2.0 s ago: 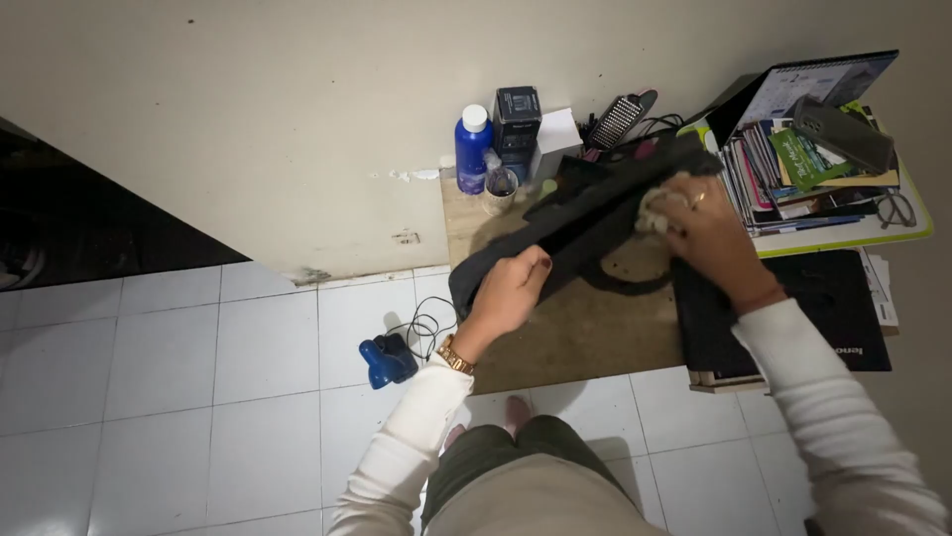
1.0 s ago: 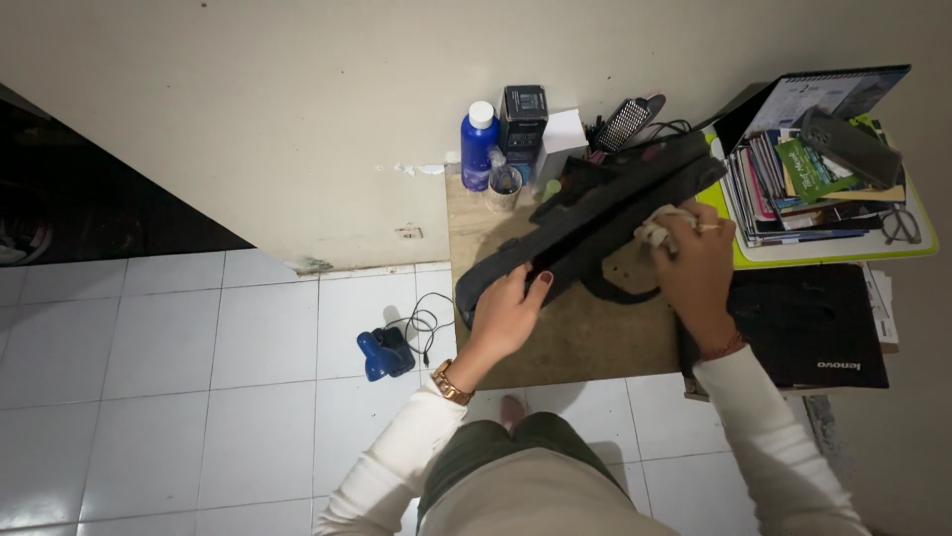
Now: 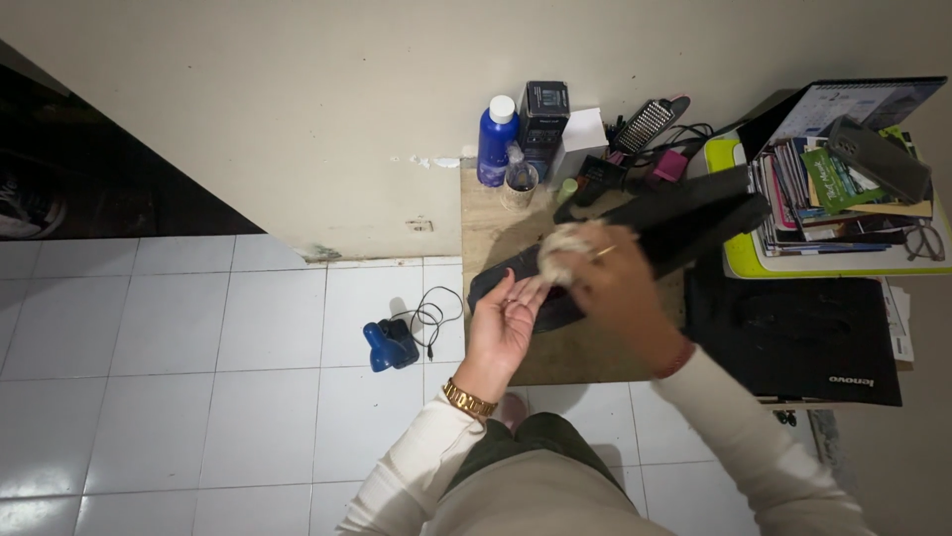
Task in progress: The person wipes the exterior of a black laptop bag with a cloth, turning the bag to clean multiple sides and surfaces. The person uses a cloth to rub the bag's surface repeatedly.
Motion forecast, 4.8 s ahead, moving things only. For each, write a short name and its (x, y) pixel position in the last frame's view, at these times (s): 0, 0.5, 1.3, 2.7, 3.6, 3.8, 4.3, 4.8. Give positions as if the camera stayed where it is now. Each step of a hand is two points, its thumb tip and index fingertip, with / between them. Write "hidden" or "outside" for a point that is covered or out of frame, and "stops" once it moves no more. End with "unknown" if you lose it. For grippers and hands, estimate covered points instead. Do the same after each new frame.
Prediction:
black laptop bag: (625, 247) (629, 242) (622, 233) (618, 239) (630, 242) (610, 243) (607, 232) (569, 225)
beige cloth: (561, 253) (525, 264) (545, 237) (543, 231) (587, 228) (654, 203) (669, 183) (673, 178)
left hand: (515, 271)/(521, 276) (510, 264)/(518, 259) (523, 257)/(517, 262) (523, 260)/(512, 261) (522, 247)/(508, 250) (508, 243)/(497, 247) (500, 235)/(490, 234) (483, 218)/(476, 213)
right hand: (562, 270)/(551, 257) (520, 277)/(511, 268) (554, 247)/(533, 237) (546, 245)/(536, 230) (587, 236)/(562, 226) (664, 220)/(648, 207) (684, 205)/(663, 184) (674, 200)/(671, 162)

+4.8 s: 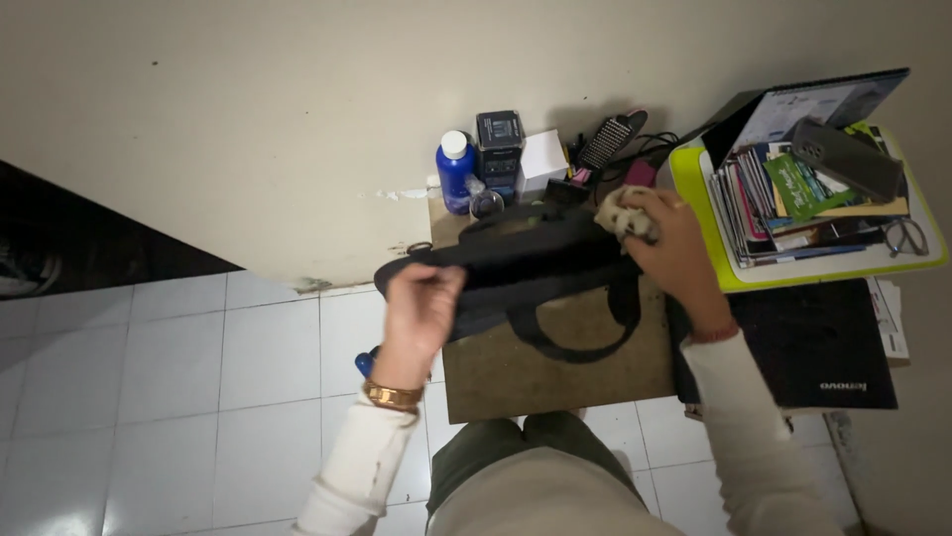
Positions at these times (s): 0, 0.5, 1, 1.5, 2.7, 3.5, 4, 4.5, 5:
black laptop bag: (524, 271) (520, 278) (525, 283) (520, 292) (532, 272) (529, 266) (531, 266) (530, 255) (530, 254)
beige cloth: (625, 214) (635, 213) (693, 190) (630, 225) (685, 207) (687, 225) (668, 265) (555, 294) (544, 293)
left hand: (436, 270)/(430, 265) (586, 241)/(584, 236) (592, 252)/(598, 236) (589, 250)/(588, 248) (594, 237)/(597, 231) (591, 262)/(582, 225) (588, 255)/(584, 230) (564, 225)/(570, 256) (540, 208)/(560, 255)
right hand: (628, 236)/(621, 199) (649, 228)/(627, 213) (712, 196)/(715, 167) (638, 246)/(615, 224) (690, 216)/(671, 198) (681, 247)/(669, 220) (671, 292)/(653, 274) (547, 311)/(537, 277) (535, 304)/(529, 286)

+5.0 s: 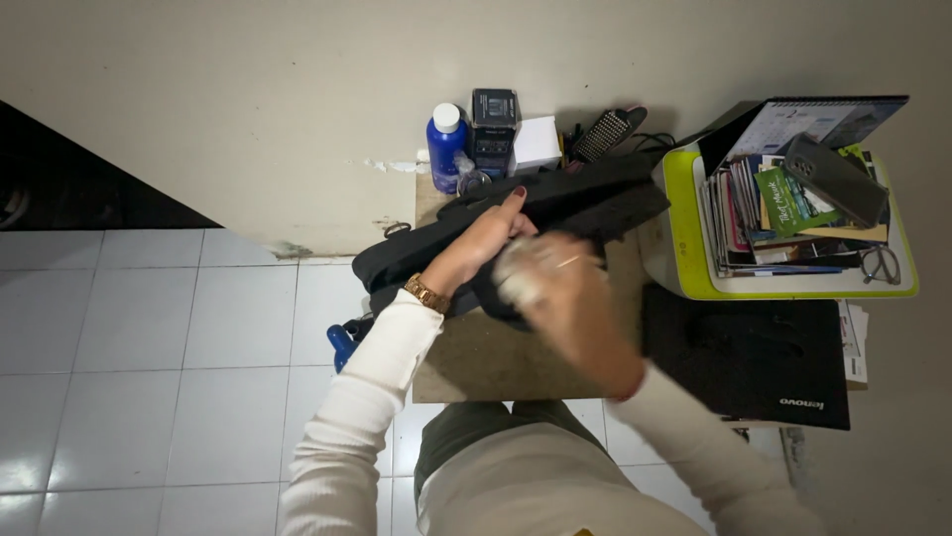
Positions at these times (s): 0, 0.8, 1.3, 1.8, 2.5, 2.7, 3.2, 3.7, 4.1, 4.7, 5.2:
black laptop bag: (509, 234) (516, 256) (520, 249) (519, 264) (524, 275) (514, 259) (526, 274) (515, 298) (758, 218) (650, 264) (633, 289)
beige cloth: (518, 274) (552, 266) (677, 267) (668, 283) (687, 247) (694, 275) (652, 293) (670, 304) (921, 204) (749, 253) (772, 211)
left hand: (524, 187)/(540, 239) (491, 203)/(520, 249) (533, 221)/(528, 237) (623, 253)/(620, 237) (622, 273)/(621, 271) (595, 250)/(586, 256) (653, 293)/(629, 281) (715, 346)/(684, 328) (735, 335)/(708, 333) (689, 327)/(618, 344) (633, 359)/(621, 361)
right hand: (507, 285)/(503, 265) (555, 275)/(557, 248) (684, 261)/(680, 193) (662, 290)/(668, 262) (682, 256)/(680, 249) (691, 281)/(695, 260) (637, 316)/(636, 301) (659, 308)/(668, 293) (915, 198)/(947, 195) (734, 278)/(742, 260) (782, 229)/(767, 211)

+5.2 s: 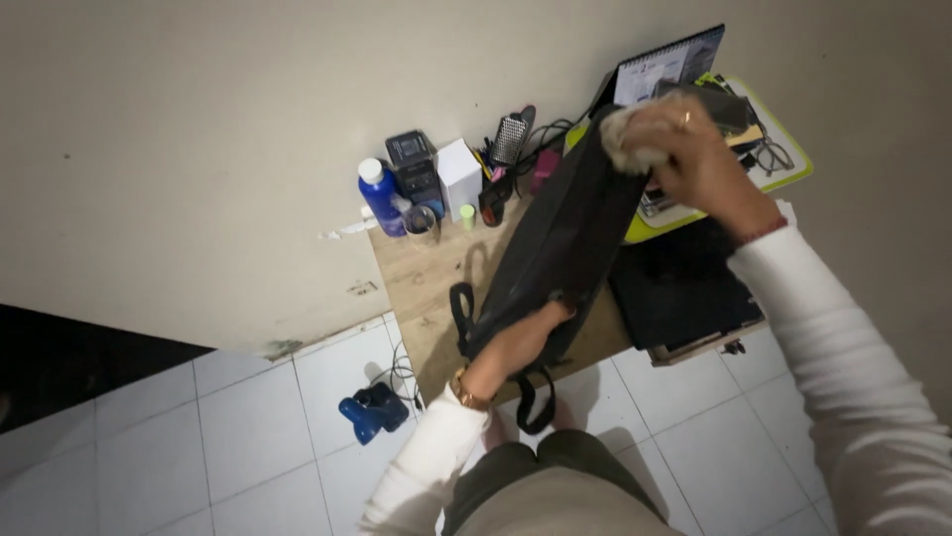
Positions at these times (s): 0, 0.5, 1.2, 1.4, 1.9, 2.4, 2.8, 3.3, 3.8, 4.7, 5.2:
black laptop bag: (558, 241) (585, 238) (588, 232) (582, 254) (587, 264) (556, 232) (558, 234) (569, 259) (591, 253) (586, 231) (577, 265)
beige cloth: (628, 140) (650, 123) (611, 250) (637, 145) (665, 168) (621, 290) (573, 324) (631, 196) (657, 119) (582, 264) (692, 151)
left hand: (576, 294)/(578, 306) (584, 284)/(597, 286) (582, 277)/(577, 284) (596, 292)/(592, 296) (594, 277)/(571, 297) (509, 241)/(543, 236) (532, 260)/(545, 246) (578, 300)/(588, 304) (606, 281)/(611, 288) (624, 292)/(604, 257) (652, 328)/(635, 341)
right hand: (642, 150)/(624, 141) (660, 138)/(644, 126) (642, 290)/(610, 275) (656, 155)/(632, 138) (659, 201)/(660, 147) (632, 321)/(614, 255) (577, 352)/(554, 347) (640, 231)/(620, 215) (672, 128)/(649, 114) (602, 254)/(581, 292) (721, 167)/(690, 138)

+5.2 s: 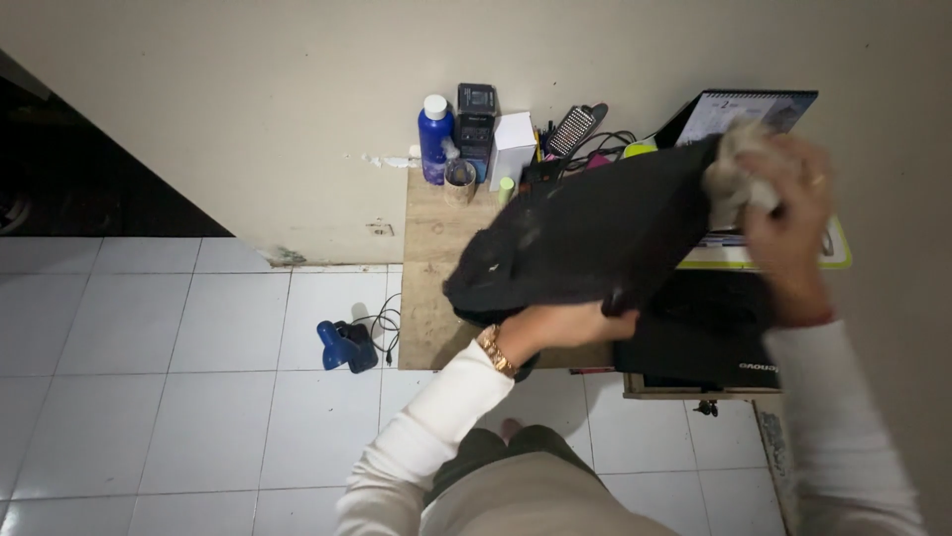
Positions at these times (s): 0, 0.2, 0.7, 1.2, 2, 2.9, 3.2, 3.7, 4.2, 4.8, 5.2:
black laptop bag: (592, 235) (551, 264) (525, 285) (514, 267) (555, 255) (530, 246) (559, 236) (552, 223) (546, 232) (557, 230) (548, 241)
beige cloth: (739, 174) (709, 228) (664, 312) (629, 301) (570, 284) (552, 232) (462, 280) (515, 254) (574, 239) (530, 237) (614, 184)
left hand: (639, 317)/(618, 324) (622, 368)/(607, 351) (563, 398)/(554, 385) (422, 328)/(417, 306) (404, 310)/(365, 246) (455, 346)/(425, 289) (477, 336)/(444, 283) (478, 329)/(441, 271) (476, 327)/(443, 270) (482, 325)/(452, 272) (477, 328)/(442, 275)
right hand: (761, 200)/(743, 159) (720, 242)/(702, 220) (663, 304)/(661, 295) (606, 271)/(615, 240) (560, 279)/(561, 244) (548, 238)/(554, 227) (466, 303)/(455, 258) (522, 269)/(518, 239) (574, 237)/(581, 225) (508, 223)/(530, 201) (609, 168)/(625, 141)

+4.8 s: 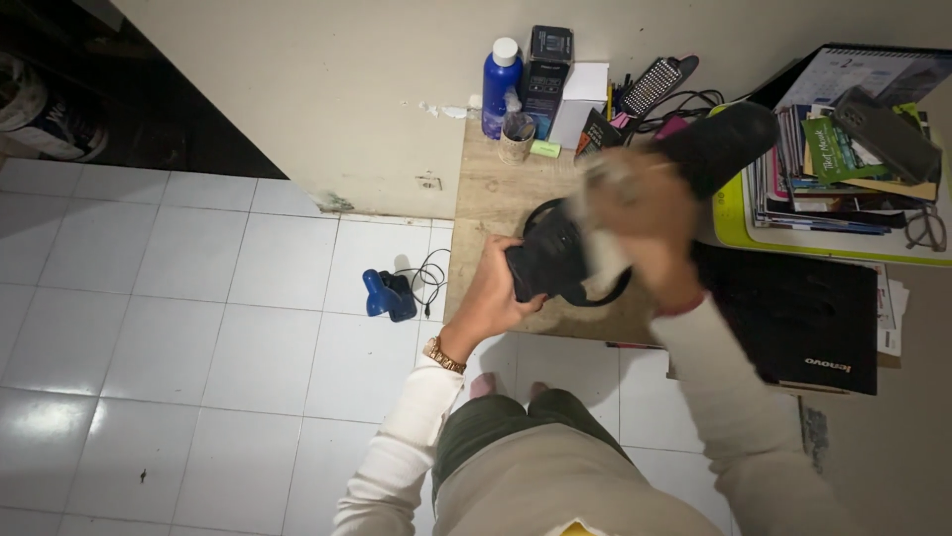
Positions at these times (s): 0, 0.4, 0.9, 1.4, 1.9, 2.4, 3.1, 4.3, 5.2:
black laptop bag: (640, 201) (627, 212) (627, 194) (627, 186) (615, 181) (613, 188) (628, 189) (644, 207) (560, 249)
beige cloth: (604, 205) (706, 153) (687, 164) (526, 203) (528, 288) (534, 276) (587, 264) (627, 196) (632, 276)
left hand: (545, 294)/(519, 237) (538, 296)/(507, 239) (540, 282)/(512, 222) (540, 286)/(495, 212) (516, 270)/(485, 200) (509, 293)/(488, 211) (538, 256)/(505, 202) (554, 291)/(536, 232) (504, 345)/(492, 301)
right hand: (582, 188)/(609, 166) (703, 135)/(727, 104) (688, 152)/(707, 119) (519, 241)/(508, 189) (527, 310)/(511, 300) (530, 292)/(528, 286) (610, 269)/(604, 240) (603, 183)/(626, 181) (636, 264)/(650, 263)

